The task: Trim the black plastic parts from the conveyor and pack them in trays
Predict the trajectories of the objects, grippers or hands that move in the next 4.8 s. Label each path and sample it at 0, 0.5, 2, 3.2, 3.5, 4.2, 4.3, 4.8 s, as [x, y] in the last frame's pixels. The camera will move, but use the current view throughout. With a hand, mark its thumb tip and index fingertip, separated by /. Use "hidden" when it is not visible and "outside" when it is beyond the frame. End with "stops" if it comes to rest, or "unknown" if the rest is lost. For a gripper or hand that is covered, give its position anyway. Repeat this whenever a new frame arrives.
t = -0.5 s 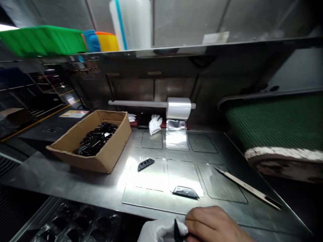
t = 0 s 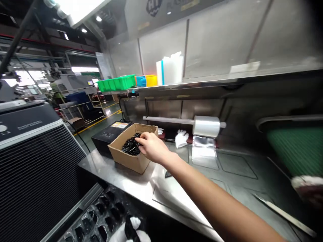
white utility knife: [285, 215] [299, 221] outside outside outside outside outside outside
right hand: [143, 148]/[138, 143] [300, 228]/[286, 212] outside outside outside unknown

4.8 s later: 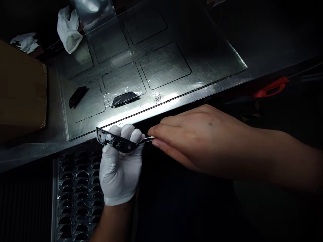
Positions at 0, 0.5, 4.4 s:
white utility knife: [150, 139] [150, 140] [217, 48]
black trapezoid plastic part: [117, 141] [118, 141] [151, 127]
left hand: [110, 139]/[116, 132] [116, 141]/[120, 133] [145, 128]/[146, 110]
right hand: [160, 141]/[157, 140] [160, 141]/[160, 143] [218, 111]/[216, 114]

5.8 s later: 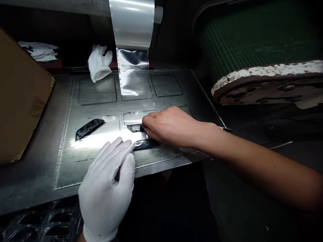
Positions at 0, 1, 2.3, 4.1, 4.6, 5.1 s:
white utility knife: [223, 129] [172, 132] [192, 116] hidden [195, 120] [195, 120]
black trapezoid plastic part: [145, 144] [145, 144] [148, 140] outside hidden hidden
left hand: [128, 157]/[132, 143] [130, 139]/[131, 135] [144, 146]/[152, 139] outside unknown
right hand: [147, 128]/[151, 128] [179, 136]/[166, 126] [200, 118]/[191, 112] unknown

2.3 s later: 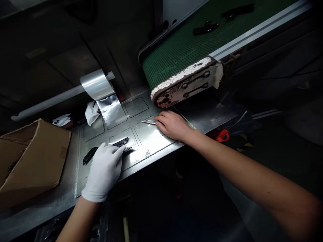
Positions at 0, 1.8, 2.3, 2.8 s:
white utility knife: [154, 122] hidden [160, 124] [160, 124]
black trapezoid plastic part: [126, 150] outside hidden hidden
left hand: [120, 155]/[127, 149] outside unknown

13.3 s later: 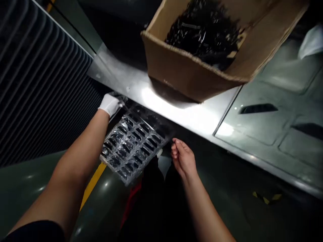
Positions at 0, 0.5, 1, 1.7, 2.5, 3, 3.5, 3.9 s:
clear plastic sheet: [146, 121] [140, 137] [124, 158] [88, 178] [117, 155] [131, 143] [133, 142] [133, 142]
right hand: [175, 142]/[173, 142] [170, 165]/[167, 163] [159, 207]/[154, 195] outside/[126, 229] [119, 201]/[118, 202] [124, 185]/[126, 184] [125, 186]/[130, 184] [128, 186]/[133, 186]

